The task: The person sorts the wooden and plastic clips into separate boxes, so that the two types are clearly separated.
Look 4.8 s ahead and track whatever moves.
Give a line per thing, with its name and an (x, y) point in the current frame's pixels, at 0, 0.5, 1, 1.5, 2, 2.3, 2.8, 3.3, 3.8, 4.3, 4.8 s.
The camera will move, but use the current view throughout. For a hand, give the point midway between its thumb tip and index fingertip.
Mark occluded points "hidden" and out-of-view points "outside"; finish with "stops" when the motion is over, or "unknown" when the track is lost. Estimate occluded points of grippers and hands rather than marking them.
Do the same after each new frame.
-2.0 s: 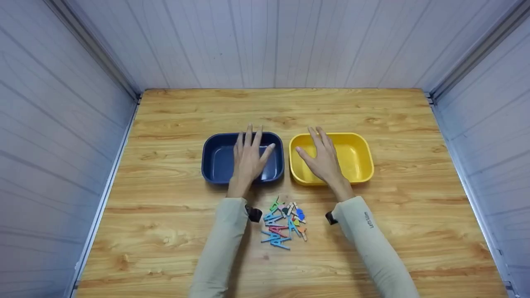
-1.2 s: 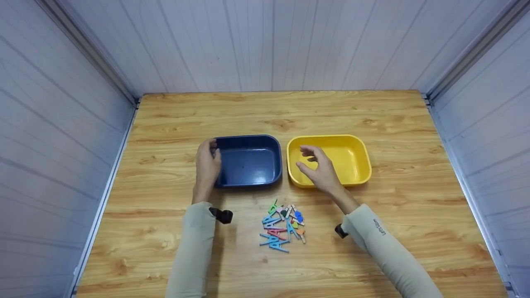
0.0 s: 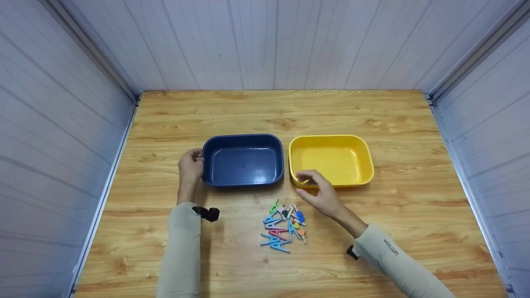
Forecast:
small wooden clip with pink decoration: (282, 212) (282, 212) (282, 212) (282, 212) (282, 212) (281, 208) (280, 201) (277, 192) (274, 186) (272, 173) (264, 164)
right hand: (295, 181) (284, 202) (281, 209) (277, 211) (276, 210) (277, 206) (277, 198) (273, 191) (272, 186) (268, 171) (260, 162)

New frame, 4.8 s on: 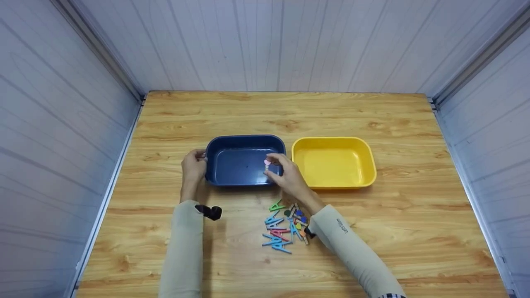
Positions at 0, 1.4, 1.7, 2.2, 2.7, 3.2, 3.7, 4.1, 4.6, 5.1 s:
small wooden clip with pink decoration: (267, 165) (257, 158) (255, 163) stops
right hand: (263, 162) (252, 156) (249, 155) (252, 155) (254, 158) (260, 163) (267, 176) (274, 184) (281, 192) (282, 200)

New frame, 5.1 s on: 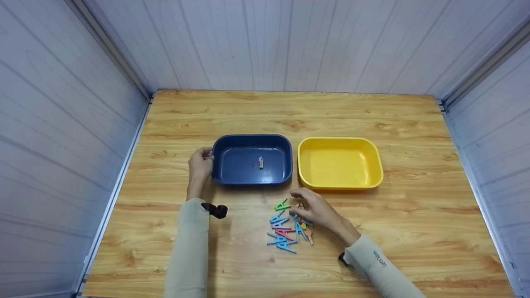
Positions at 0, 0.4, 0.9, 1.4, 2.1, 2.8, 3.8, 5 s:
small wooden clip with dark green decoration: (294, 210) (294, 210) (294, 210) (293, 212) (288, 204) (284, 196) (268, 168) (259, 157)
right hand: (288, 200) (287, 204) (288, 207) (286, 209) (285, 201) (280, 193) (264, 164) (256, 153)

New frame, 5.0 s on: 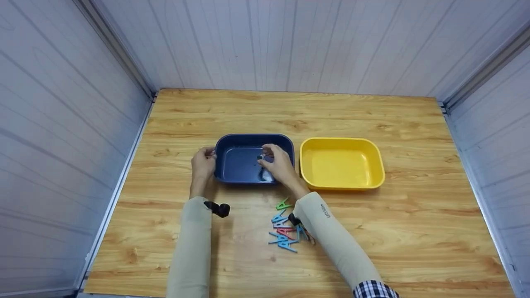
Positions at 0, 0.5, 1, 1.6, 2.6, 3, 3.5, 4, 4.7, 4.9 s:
small wooden clip with dark green decoration: (261, 156) (253, 169) stops
right hand: (258, 152) (259, 150) (269, 150) (280, 161) (291, 184) (291, 194) (298, 198) (300, 203) stops

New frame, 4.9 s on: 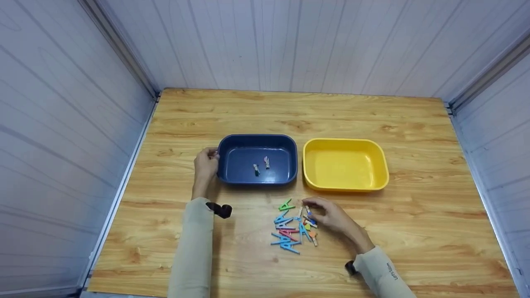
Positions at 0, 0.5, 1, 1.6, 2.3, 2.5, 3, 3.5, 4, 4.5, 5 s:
small wooden clip with blue decoration: (308, 211) (309, 210) (309, 210) (309, 207) (305, 203) (303, 201) (296, 192) (293, 181) (285, 171) (278, 166) (276, 164)
right hand: (303, 206) (303, 205) (303, 206) (304, 202) (301, 197) (299, 196) (293, 187) (289, 177) (280, 168) (274, 161) (271, 159)

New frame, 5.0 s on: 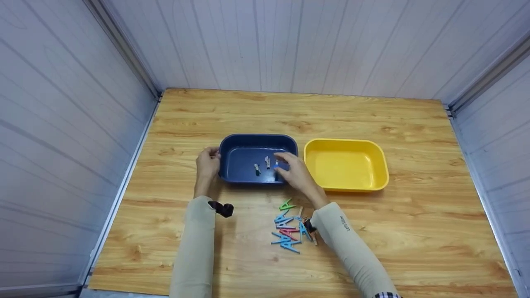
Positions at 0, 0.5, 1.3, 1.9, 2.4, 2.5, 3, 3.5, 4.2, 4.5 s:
right hand: (272, 159) (268, 156) (268, 155) (278, 156) (285, 161) (286, 163) (296, 171) (301, 181) (299, 195) (296, 200)

